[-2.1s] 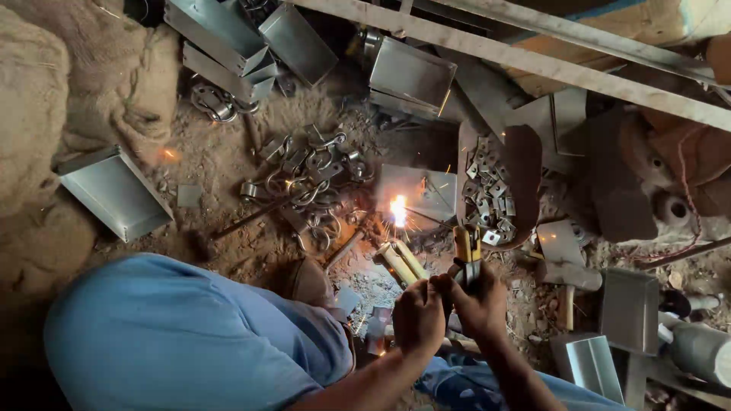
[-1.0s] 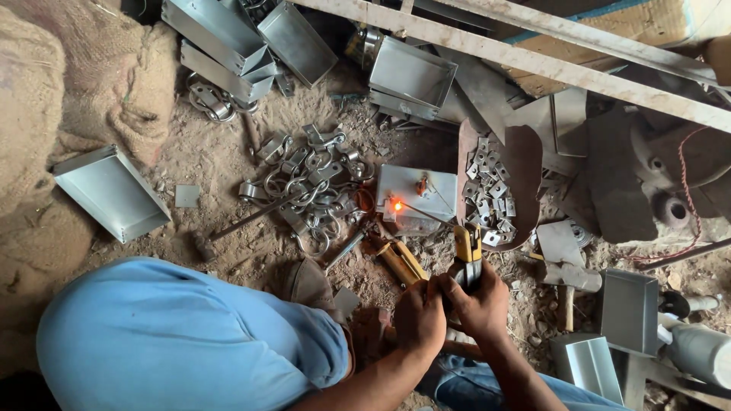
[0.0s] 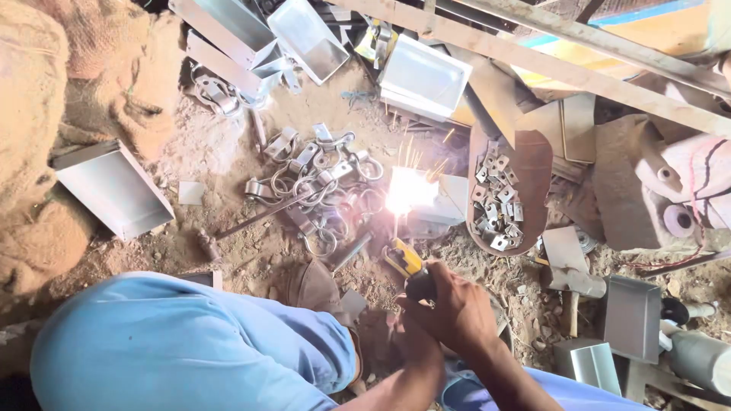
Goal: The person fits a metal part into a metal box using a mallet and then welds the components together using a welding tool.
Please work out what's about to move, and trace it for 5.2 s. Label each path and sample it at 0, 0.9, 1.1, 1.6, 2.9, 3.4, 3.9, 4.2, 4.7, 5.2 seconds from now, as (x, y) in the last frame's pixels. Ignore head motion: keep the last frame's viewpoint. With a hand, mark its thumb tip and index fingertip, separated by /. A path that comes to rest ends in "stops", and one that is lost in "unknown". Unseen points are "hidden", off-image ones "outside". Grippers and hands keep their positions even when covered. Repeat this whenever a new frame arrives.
yellow and black welding electrode holder: (413, 272) (414, 273) (415, 273) (419, 272) (405, 272) (404, 273) (405, 271) (406, 272) (455, 269) (561, 253)
left hand: (408, 304)/(428, 296) (412, 304)/(429, 299) (411, 301)/(429, 295) (410, 309)/(431, 301) (409, 314)/(421, 308) (413, 311)/(420, 304) (420, 314)/(419, 308) (414, 316)/(416, 308) (433, 303)/(436, 294) (455, 309)/(447, 291)
right hand: (403, 301)/(423, 279) (405, 297)/(428, 277) (410, 300)/(431, 277) (413, 297)/(428, 272) (398, 305)/(416, 271) (403, 301)/(416, 265) (398, 301)/(416, 271) (397, 301)/(419, 271) (432, 292)/(455, 276) (519, 271)/(537, 262)

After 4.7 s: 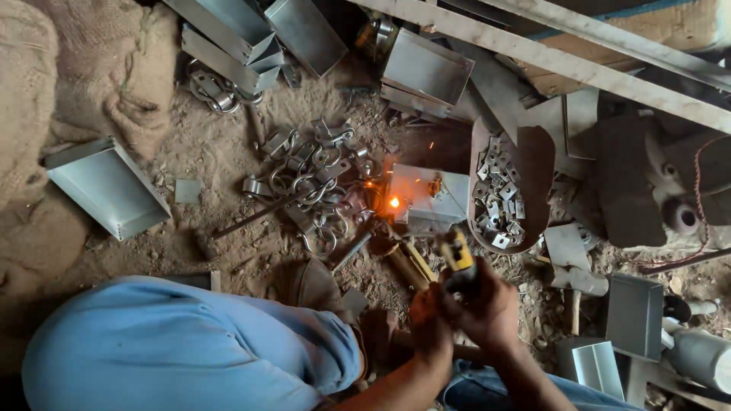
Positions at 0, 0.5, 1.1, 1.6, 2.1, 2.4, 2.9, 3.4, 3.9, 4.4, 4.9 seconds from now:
yellow and black welding electrode holder: (460, 265) (570, 250) (618, 259) (619, 276) (591, 278) (561, 274) (541, 266) (537, 264) stops
left hand: (436, 298)/(440, 289) (459, 305)/(451, 287) (479, 281)/(479, 294) (475, 175)/(472, 170) (462, 178)/(468, 170) (466, 178)/(468, 168) (469, 179)/(466, 166) (468, 180)/(465, 165) (467, 179)/(464, 163) (462, 161)/(467, 160) (469, 178)/(466, 164)
right hand: (437, 287)/(460, 272) (526, 268)/(544, 259) (568, 270)/(589, 266) (572, 283)/(588, 285) (547, 284)/(559, 284) (523, 279)/(533, 284) (507, 272)/(520, 271) (504, 270)/(513, 273) stops

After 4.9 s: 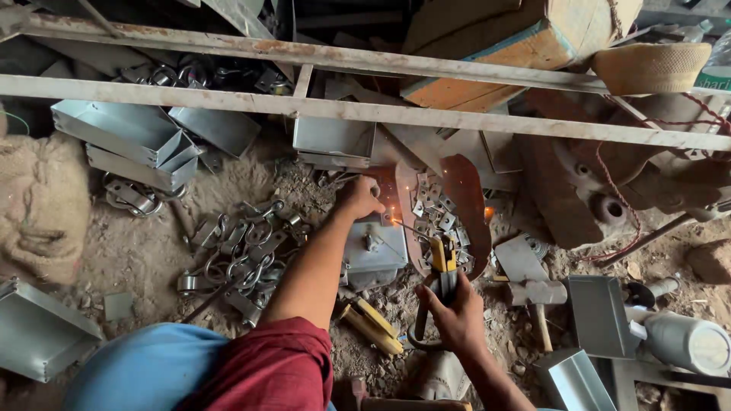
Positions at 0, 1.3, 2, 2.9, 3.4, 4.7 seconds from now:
yellow and black welding electrode holder: (445, 268) (448, 267) (447, 267) (463, 264) (457, 265) (580, 278)
small metal bracket with hole: (387, 216) (387, 216) (385, 214) (384, 209) (355, 174) hidden
left hand: (380, 211)/(373, 199) (379, 208)/(374, 197) (380, 209)/(372, 197) (379, 196)/(368, 192) (352, 171)/(359, 172) (425, 224)/(422, 228)
right hand: (421, 288)/(432, 283) (422, 285)/(436, 281) (421, 285)/(437, 284) (434, 282)/(447, 271) (430, 281)/(443, 273) (543, 296)/(556, 300)

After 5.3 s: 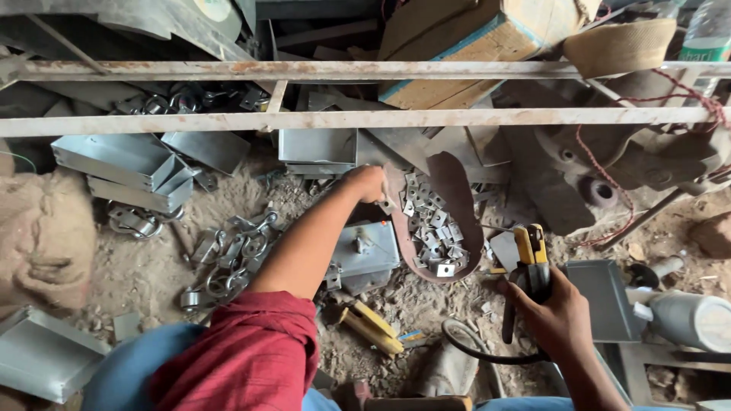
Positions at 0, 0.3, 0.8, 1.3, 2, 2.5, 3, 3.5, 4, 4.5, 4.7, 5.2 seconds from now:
yellow and black welding electrode holder: (535, 261) (516, 258) (501, 257) (496, 260) (444, 261) (435, 271) (430, 268) (440, 268) (426, 267) (427, 267) (439, 266) (436, 269)
small metal bracket with hole: (387, 204) (367, 214) (372, 215) (371, 216) (373, 220) (373, 219) (372, 219) (372, 217) (370, 217) stops
left hand: (380, 200)/(383, 194) (365, 209)/(370, 205) (371, 208)/(375, 205) (371, 209)/(372, 206) (371, 216)/(369, 199) (369, 211)/(369, 194) (370, 214)/(369, 196) (369, 208)/(370, 192) (370, 213)/(370, 194) (369, 212)/(368, 193) (368, 212)/(367, 194) (365, 201)/(365, 197)
right hand: (504, 285)/(523, 287) (484, 284)/(509, 283) (475, 284)/(497, 282) (470, 287)/(489, 275) (423, 284)/(436, 277) (414, 290)/(428, 280) (407, 288)/(421, 281) (412, 286)/(427, 279) (404, 289)/(418, 280) (404, 289)/(424, 285) (413, 284)/(429, 279) (413, 290)/(426, 283)

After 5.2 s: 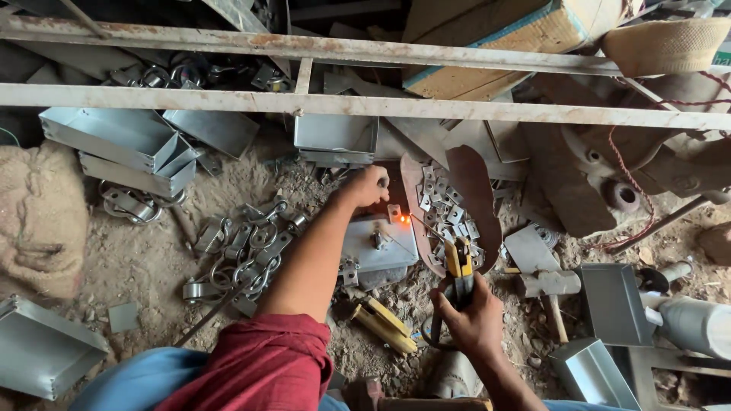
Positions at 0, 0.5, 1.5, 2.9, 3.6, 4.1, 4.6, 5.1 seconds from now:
yellow and black welding electrode holder: (460, 273) (409, 278) (399, 280) (398, 282) (442, 271) (437, 271) stops
left hand: (385, 193)/(385, 188) (350, 242)/(345, 239) (319, 376)/(330, 337) (320, 382)/(331, 345) (317, 369)/(329, 332) stops
right hand: (435, 293)/(448, 286) (398, 302)/(418, 289) (390, 304)/(412, 288) (389, 306)/(410, 284) (419, 289)/(429, 278) (417, 294)/(432, 291) stops

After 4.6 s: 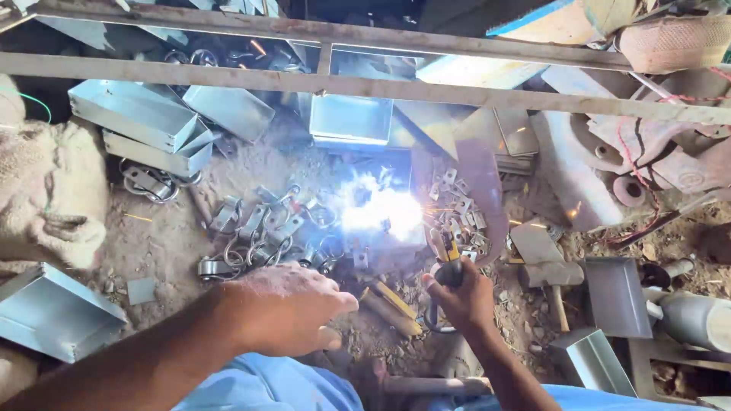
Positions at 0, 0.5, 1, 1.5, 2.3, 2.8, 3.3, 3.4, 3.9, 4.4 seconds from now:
yellow and black welding electrode holder: (448, 258) (447, 257) (470, 246) (463, 251) (462, 251) (471, 247) (462, 254) (461, 254) (505, 244) (477, 281)
right hand: (427, 279)/(446, 279) (426, 278)/(445, 277) (445, 262)/(457, 261) (439, 267)/(451, 264) (441, 267)/(453, 265) (445, 264)/(457, 263) (438, 270)/(452, 268) (437, 270)/(450, 266) (479, 256)/(494, 260) (467, 298)/(490, 275)

